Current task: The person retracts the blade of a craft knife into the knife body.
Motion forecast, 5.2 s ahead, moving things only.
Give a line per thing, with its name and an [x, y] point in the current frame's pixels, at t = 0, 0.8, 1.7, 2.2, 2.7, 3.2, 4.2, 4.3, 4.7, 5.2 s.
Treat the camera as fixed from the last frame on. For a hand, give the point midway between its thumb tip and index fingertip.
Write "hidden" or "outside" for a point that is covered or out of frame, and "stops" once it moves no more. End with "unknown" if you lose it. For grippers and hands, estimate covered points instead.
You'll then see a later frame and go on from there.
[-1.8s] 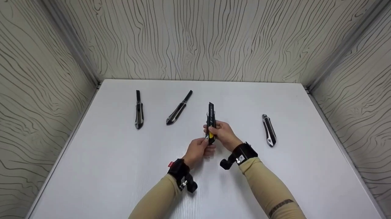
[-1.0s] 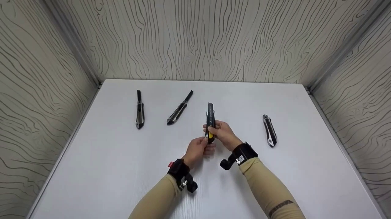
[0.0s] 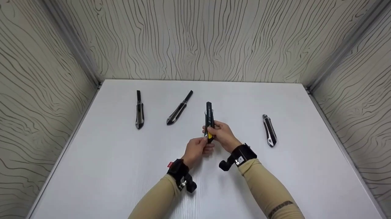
black craft knife with yellow slider: [210, 122] [210, 122] [217, 124] [229, 125] [244, 128] [253, 129] stops
left hand: [214, 145] [214, 144] [222, 148] [232, 149] [234, 151] [231, 149] [223, 147] [222, 147] [219, 146] [215, 145]
right hand: [212, 130] [212, 131] [220, 134] [232, 135] [247, 136] [256, 137] [260, 138] [260, 138] [261, 139] [262, 135]

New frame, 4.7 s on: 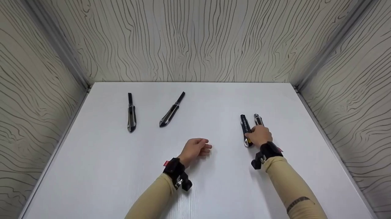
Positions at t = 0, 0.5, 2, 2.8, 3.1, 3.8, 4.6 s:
silver and black craft knife: [171, 112] [171, 112] [171, 112] [171, 112] [173, 110] [174, 110] [180, 110]
left hand: [212, 147] [209, 146] [161, 128] [170, 130] [171, 129] [171, 127] [177, 129]
right hand: [253, 138] [254, 134] [200, 134] [198, 134] [200, 134] [202, 135] [203, 136]

